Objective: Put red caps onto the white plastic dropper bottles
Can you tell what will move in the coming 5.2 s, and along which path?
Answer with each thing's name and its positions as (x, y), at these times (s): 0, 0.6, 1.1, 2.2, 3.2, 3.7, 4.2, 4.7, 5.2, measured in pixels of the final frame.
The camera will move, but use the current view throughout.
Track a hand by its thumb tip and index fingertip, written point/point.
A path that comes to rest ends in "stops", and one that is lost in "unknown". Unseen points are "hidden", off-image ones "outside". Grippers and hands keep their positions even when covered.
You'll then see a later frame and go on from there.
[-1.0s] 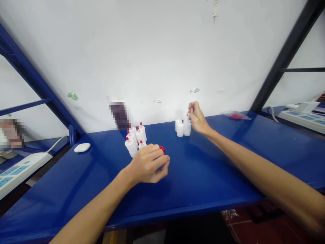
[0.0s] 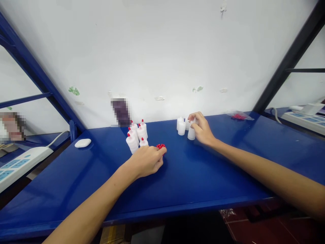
white dropper bottle: (192, 131) (179, 143) (176, 149) (176, 147) (174, 149) (176, 152) (178, 153) (135, 136) hidden
small red cap: hidden hidden hidden (174, 143) (170, 140) (159, 137) (150, 135) (141, 132) hidden
left hand: (160, 157)/(163, 156) (168, 156)/(168, 156) (170, 147)/(175, 146) (175, 144)/(175, 142) (171, 140)/(169, 140) (172, 145)/(173, 143) (173, 151)/(177, 148) (143, 135)/(142, 134) (162, 152)/(162, 154)
right hand: (193, 125)/(189, 121) (177, 133)/(171, 138) (173, 139)/(169, 144) (174, 136)/(174, 142) (166, 149)/(171, 154) (170, 140)/(173, 158) (172, 148)/(178, 160) (169, 149)/(181, 150) (174, 138)/(177, 149)

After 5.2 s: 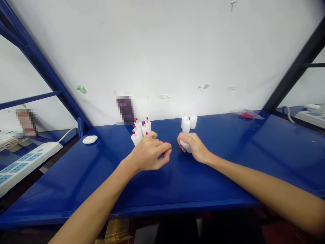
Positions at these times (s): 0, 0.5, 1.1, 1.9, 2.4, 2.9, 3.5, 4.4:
white dropper bottle: (185, 145) (186, 146) (185, 148) (186, 153) (151, 129) (142, 133) hidden hidden
left hand: (168, 149)/(167, 152) (162, 152)/(162, 153) (166, 152)/(167, 154) (186, 149)/(184, 148) (150, 128)/(149, 125) (148, 130)/(147, 127) (163, 152)/(163, 155) (184, 148)/(183, 147)
right hand: (180, 135)/(182, 147) (178, 138)/(180, 147) (178, 139)/(178, 150) (178, 143)/(179, 157) (177, 140)/(180, 150) (172, 146)/(182, 151) (176, 140)/(175, 148) (177, 142)/(179, 157)

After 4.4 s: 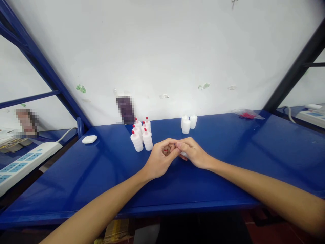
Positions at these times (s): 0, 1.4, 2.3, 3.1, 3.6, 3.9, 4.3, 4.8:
small white dropper bottle: (183, 153) (147, 150) stops
small white dropper bottle: hidden hidden (176, 153) (177, 156) (135, 149) hidden hidden hidden
small red cap: (176, 144) (139, 150) (139, 150) (139, 150) hidden hidden hidden hidden
left hand: (183, 148)/(182, 147) (168, 153)/(163, 152) (175, 153)/(171, 161) (177, 156)/(173, 164) (133, 144)/(123, 157) (132, 145)/(129, 154) (152, 158)/(153, 154) (160, 151)/(156, 151)
right hand: (176, 142)/(178, 157) (175, 141)/(175, 151) (172, 159)/(178, 155) (172, 163)/(166, 146) (174, 151)/(172, 146) (177, 149)/(173, 146) (179, 147)/(173, 146) (179, 146)/(174, 149)

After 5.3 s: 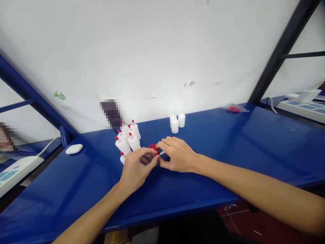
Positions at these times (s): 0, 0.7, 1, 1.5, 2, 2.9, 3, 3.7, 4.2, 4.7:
small white dropper bottle: (163, 153) (163, 159) hidden hidden hidden (150, 159) (130, 159) (121, 158) stops
small red cap: (157, 155) hidden hidden hidden (161, 159) hidden hidden hidden (119, 150) (119, 150)
left hand: (158, 155)/(159, 155) (161, 156)/(158, 167) (165, 160)/(163, 172) (166, 165)/(163, 172) (159, 157)/(160, 167) (146, 163)/(141, 174) (125, 160)/(120, 173) (121, 150)/(107, 163) (116, 149)/(103, 164) (145, 162)/(147, 152)
right hand: (159, 158)/(158, 152) (160, 164)/(159, 157) (163, 166)/(159, 160) (159, 167)/(154, 159) (158, 162)/(155, 154) (154, 164)/(149, 151) (162, 144)/(155, 136) (173, 115)/(171, 111) (172, 116)/(171, 112) (171, 118)/(169, 116)

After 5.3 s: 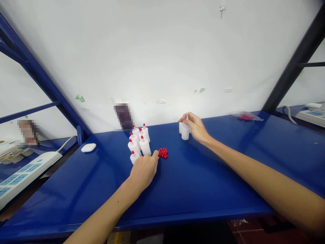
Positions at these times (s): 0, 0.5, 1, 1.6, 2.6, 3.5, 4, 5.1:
white dropper bottle: (185, 131) (184, 133) (177, 146) (168, 152) (146, 151) (137, 156) stops
white dropper bottle: hidden hidden hidden hidden (172, 157) (173, 150) (171, 148) (166, 157)
small red cap: hidden hidden hidden (160, 151) (138, 149) (132, 149) stops
left hand: (157, 159)/(156, 158) (162, 159)/(163, 160) (158, 155)/(162, 159) (157, 150)/(162, 149) (140, 151)/(140, 150) (158, 163)/(160, 155) (161, 158)/(163, 155) (158, 160)/(161, 159)
right hand: (184, 121)/(183, 120) (183, 124)/(180, 124) (171, 141)/(168, 144) (160, 155)/(163, 158) (163, 149)/(172, 161) (167, 141)/(168, 152) (165, 146)/(165, 150) (164, 156)/(164, 159)

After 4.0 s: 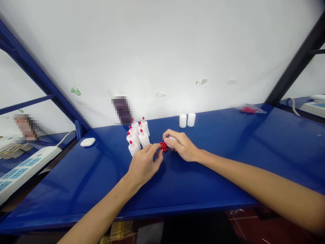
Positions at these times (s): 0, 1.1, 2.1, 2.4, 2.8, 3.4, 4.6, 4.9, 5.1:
white dropper bottle: (171, 142) (166, 150) (170, 153) (168, 151) (133, 138) (134, 141) (134, 150) stops
small red cap: hidden (158, 151) (160, 153) (160, 153) (125, 134) (128, 139) stops
left hand: (161, 151)/(162, 149) (157, 153)/(160, 152) (163, 158)/(167, 156) (158, 154)/(159, 152) (129, 136)/(127, 137) (132, 138)/(128, 142) unknown
right hand: (164, 139)/(165, 144) (163, 149)/(164, 152) (160, 158)/(170, 157) (161, 155)/(164, 151) (163, 144)/(166, 144) (164, 143)/(168, 146) (169, 152)/(165, 151) stops

